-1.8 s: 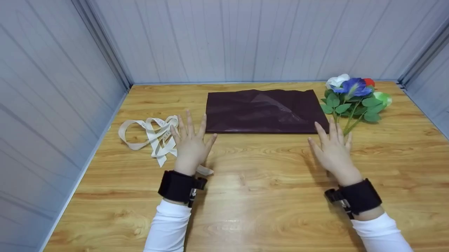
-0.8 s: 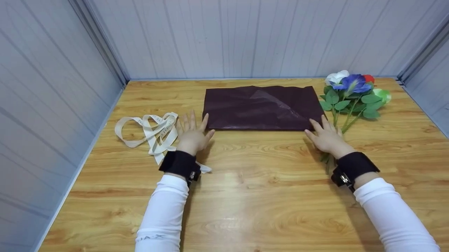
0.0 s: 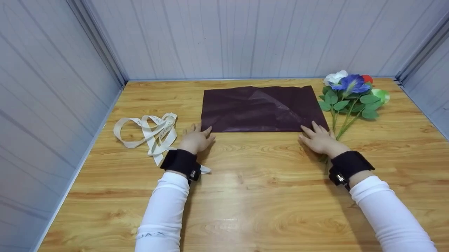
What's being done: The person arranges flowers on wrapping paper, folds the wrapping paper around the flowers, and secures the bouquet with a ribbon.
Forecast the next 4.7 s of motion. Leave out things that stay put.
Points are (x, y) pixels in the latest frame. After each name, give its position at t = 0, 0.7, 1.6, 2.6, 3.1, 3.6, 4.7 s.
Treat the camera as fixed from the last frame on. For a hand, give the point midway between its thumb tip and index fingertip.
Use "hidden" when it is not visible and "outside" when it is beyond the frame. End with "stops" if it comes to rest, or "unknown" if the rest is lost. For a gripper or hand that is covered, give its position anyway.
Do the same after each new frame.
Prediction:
dark red wrapping paper: (262, 110) (259, 113) (257, 122) stops
left hand: (212, 130) (207, 134) (202, 141) (201, 130) (201, 130) (200, 130) (197, 135)
right hand: (298, 129) (295, 132) (299, 141) (310, 135) (316, 123) (315, 124) (316, 131)

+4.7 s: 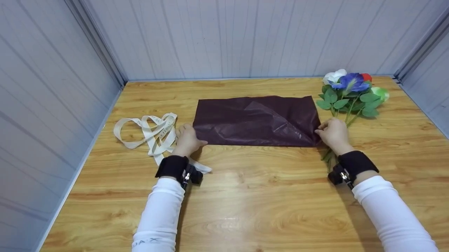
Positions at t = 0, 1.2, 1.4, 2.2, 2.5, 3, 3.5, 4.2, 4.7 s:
dark red wrapping paper: (257, 122) (259, 120) (259, 118) (258, 109) (257, 106) (259, 114) (257, 134) (257, 140) (257, 139)
left hand: (197, 135) (195, 127) (194, 126) (192, 123) (188, 119) (180, 120) (178, 121) (191, 133) (205, 148)
right hand: (316, 130) (317, 127) (315, 127) (314, 127) (314, 121) (322, 119) (320, 128) (312, 144) (308, 150)

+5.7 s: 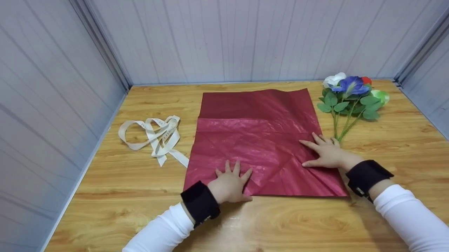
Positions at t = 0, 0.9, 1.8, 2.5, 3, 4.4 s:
dark red wrapping paper: (260, 141) (262, 139) (264, 141) (268, 137) stops
left hand: (251, 182) (233, 173) (219, 160) (234, 159) (235, 164) (236, 164)
right hand: (299, 150) (302, 145) (295, 151) (291, 155) (289, 159) (283, 168)

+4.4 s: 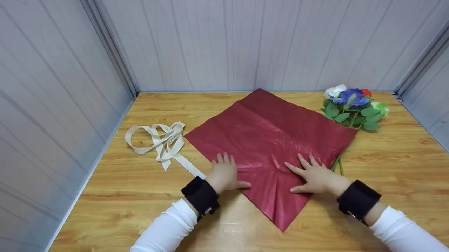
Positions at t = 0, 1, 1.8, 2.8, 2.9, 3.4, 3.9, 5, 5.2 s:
red rose: (354, 119) (354, 119) (354, 119) (356, 118) (357, 116) (372, 95) (312, 79) (266, 115) (266, 115)
right hand: (285, 176) (314, 162) (335, 165) (346, 159) (347, 156) (353, 140) (305, 129) (271, 152) (271, 155)

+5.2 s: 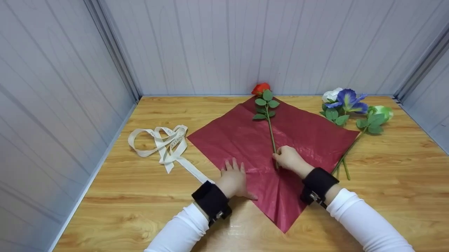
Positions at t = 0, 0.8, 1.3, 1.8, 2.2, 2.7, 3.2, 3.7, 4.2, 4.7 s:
light green rose: (365, 130) (365, 130) (365, 130) (365, 130) (365, 130) (364, 130) (365, 129) (362, 121) (352, 108) (338, 92)
right hand: (274, 157) (275, 163) (297, 151) (331, 155) (340, 165) (335, 166) (334, 166) (337, 155) (331, 144) (316, 135)

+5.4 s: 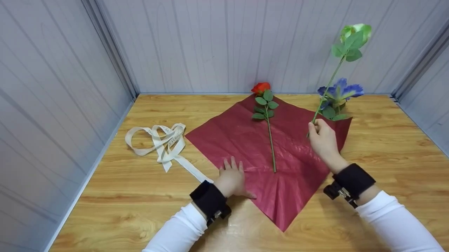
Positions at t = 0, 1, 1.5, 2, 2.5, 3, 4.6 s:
light green rose: (338, 69) (291, 85) (276, 111) (277, 118) stops
right hand: (306, 124) (282, 137) (278, 147) (276, 157) stops

